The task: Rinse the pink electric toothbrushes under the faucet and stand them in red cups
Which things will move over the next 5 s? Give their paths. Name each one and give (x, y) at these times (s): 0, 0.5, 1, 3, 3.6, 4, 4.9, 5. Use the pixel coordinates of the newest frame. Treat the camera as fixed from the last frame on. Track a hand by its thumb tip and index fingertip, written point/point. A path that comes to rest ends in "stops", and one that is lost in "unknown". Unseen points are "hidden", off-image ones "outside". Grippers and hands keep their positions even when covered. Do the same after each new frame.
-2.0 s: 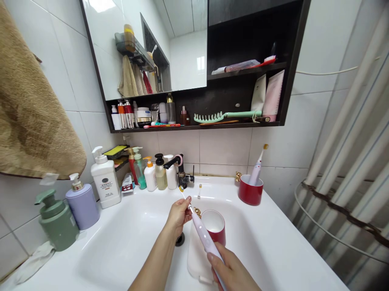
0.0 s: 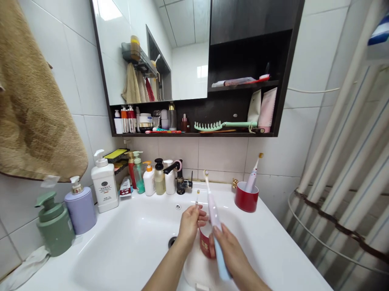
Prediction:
pink electric toothbrush handle: (217, 232) (209, 211) (220, 182) (223, 174) stops
pink electric toothbrush handle with cartoon print: (251, 181) (251, 181) (251, 181) (252, 181) (214, 216) (204, 212) (210, 246) (209, 245)
red cup with gold handle: (207, 241) (213, 241) (222, 203) (223, 193) stops
red cup with gold handle: (246, 197) (246, 197) (246, 197) (249, 199) (213, 239) (210, 238) (212, 229) (212, 229)
white toothbrush head: (207, 180) (207, 180) (219, 159) (223, 156) stops
toothbrush head with yellow bristles: (258, 161) (258, 161) (258, 161) (259, 159) (217, 186) (199, 185) (193, 202) (190, 200)
left hand: (200, 204)/(203, 208) (208, 244)/(212, 241) (221, 202)/(224, 202) (199, 210)/(205, 228) (204, 226)/(204, 219) (203, 226)/(204, 219) (200, 212)/(203, 215) (197, 210)/(199, 212)
right hand: (213, 222)/(210, 231) (207, 210)/(208, 217) (226, 192)/(227, 188) (249, 200)/(252, 201) (218, 240)/(217, 239) (207, 220)/(208, 213) (206, 247)/(204, 249) (206, 243)/(204, 252)

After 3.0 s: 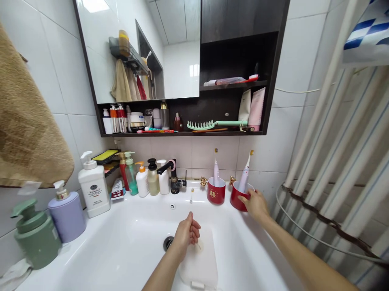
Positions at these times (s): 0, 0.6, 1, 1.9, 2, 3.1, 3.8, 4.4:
pink electric toothbrush handle with cartoon print: (244, 179) (207, 216) (197, 212) (204, 247) (203, 246) (199, 248) (201, 238) (202, 238)
red cup with gold handle: (241, 197) (208, 240) (204, 239) (207, 229) stops
toothbrush head with yellow bristles: (250, 158) (210, 186) (193, 185) (187, 203) (184, 201) (175, 201) (189, 193) (190, 192)
left hand: (193, 211)/(199, 229) (199, 226)/(199, 219) (197, 226)/(199, 220) (194, 213)/(197, 216) (192, 211)/(194, 213) (181, 208)/(182, 208) (188, 198)/(188, 199) (195, 200)/(197, 200)
right hand: (241, 198)/(244, 199) (212, 239)/(212, 239) (202, 220)/(202, 213) (200, 248)/(199, 250) (200, 244)/(199, 254) (196, 254)/(198, 262) (196, 253)/(198, 258) (198, 254)/(198, 255)

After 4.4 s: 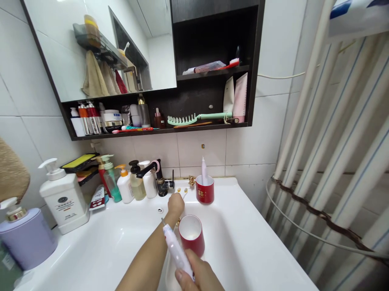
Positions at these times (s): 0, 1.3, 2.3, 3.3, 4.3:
white toothbrush head: (184, 194) (162, 204) (165, 204) (165, 203) (161, 206)
left hand: (182, 202)/(184, 201) (169, 209)/(171, 216) (172, 211)/(175, 219) (174, 212)/(176, 220) (167, 208)/(170, 212)
right hand: (177, 271)/(178, 270) (177, 257)/(180, 270) (178, 254)/(180, 267) (179, 254)/(177, 261) (175, 260)/(178, 268)

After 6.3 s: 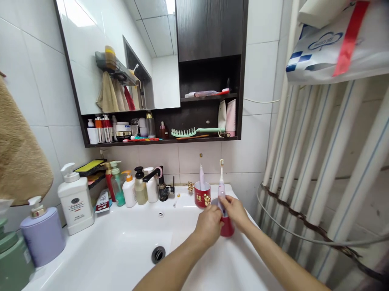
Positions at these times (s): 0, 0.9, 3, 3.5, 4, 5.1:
pink electric toothbrush handle: (202, 177) (202, 177) (174, 237) (177, 241) (181, 246) (184, 248)
pink electric toothbrush handle with cartoon print: (222, 194) (221, 180) stops
red cup with gold handle: (202, 195) (200, 188) (195, 238) stops
red cup with gold handle: (225, 222) (223, 199) stops
white toothbrush head: (201, 160) (201, 160) hidden hidden (169, 209) (167, 209)
left hand: (221, 223)/(224, 222) (214, 195)/(216, 189) unknown
right hand: (219, 196)/(217, 201) (220, 183)/(219, 182) (185, 264)/(185, 247) unknown

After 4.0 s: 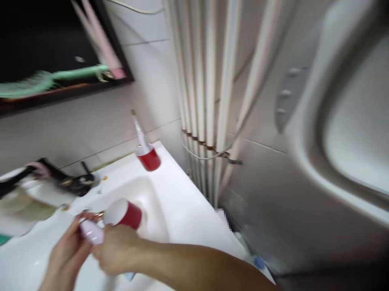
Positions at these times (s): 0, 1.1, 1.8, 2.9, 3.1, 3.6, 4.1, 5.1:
pink electric toothbrush handle: (97, 237) (81, 249) (90, 237) (95, 229) (91, 245) (86, 245) (86, 246) (80, 232)
white toothbrush head: (69, 210) (51, 218) (60, 217) (109, 179) stops
toothbrush head with yellow bristles: (103, 184) (103, 184) (103, 184) (88, 192) (71, 204) (67, 206) (70, 204) (64, 168)
left hand: (82, 222)/(83, 218) (64, 220)/(65, 221) (82, 198)/(84, 200) (86, 200)/(87, 203) (67, 210)/(67, 219) (63, 210)/(62, 222) (69, 208)/(76, 215) (60, 215)/(72, 212)
right hand: (92, 270)/(93, 260) (72, 258)/(77, 262) (82, 247)/(84, 248) (87, 244)/(90, 239) (82, 258)/(85, 249) (71, 255)/(83, 253) (70, 250)/(82, 254) (62, 220)/(70, 227)

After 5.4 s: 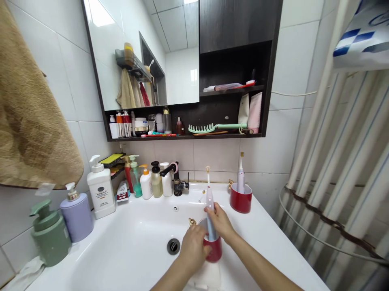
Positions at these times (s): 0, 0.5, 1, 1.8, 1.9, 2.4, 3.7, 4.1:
pink electric toothbrush handle: (211, 213) (215, 200) (224, 179) (220, 175) stops
pink electric toothbrush handle with cartoon print: (241, 180) (241, 180) (241, 180) (241, 180) (241, 180) (241, 180) (203, 222) (198, 218)
red cup with gold handle: (212, 247) (218, 228) (222, 194) (218, 196) stops
red cup with gold handle: (241, 198) (241, 198) (241, 198) (241, 198) (241, 198) (241, 198) (204, 243) (204, 245)
white toothbrush head: (241, 160) (241, 160) (241, 160) (241, 160) (241, 160) (241, 160) (204, 192) (194, 190)
toothbrush head with yellow bristles: (208, 175) (215, 176) (228, 160) (222, 157) stops
left hand: (206, 246)/(211, 240) (215, 225)/(217, 222) (220, 194)/(222, 194) (223, 191)/(202, 167) (225, 193)/(203, 167) (198, 193)/(213, 223) (197, 230)/(196, 223) (197, 235)/(196, 222)
right hand: (208, 205)/(207, 209) (213, 201)/(212, 203) (227, 193)/(227, 188) (226, 190)/(235, 167) (225, 191)/(234, 166) (228, 187)/(229, 211) (207, 246)/(204, 242) (197, 220)/(198, 219)

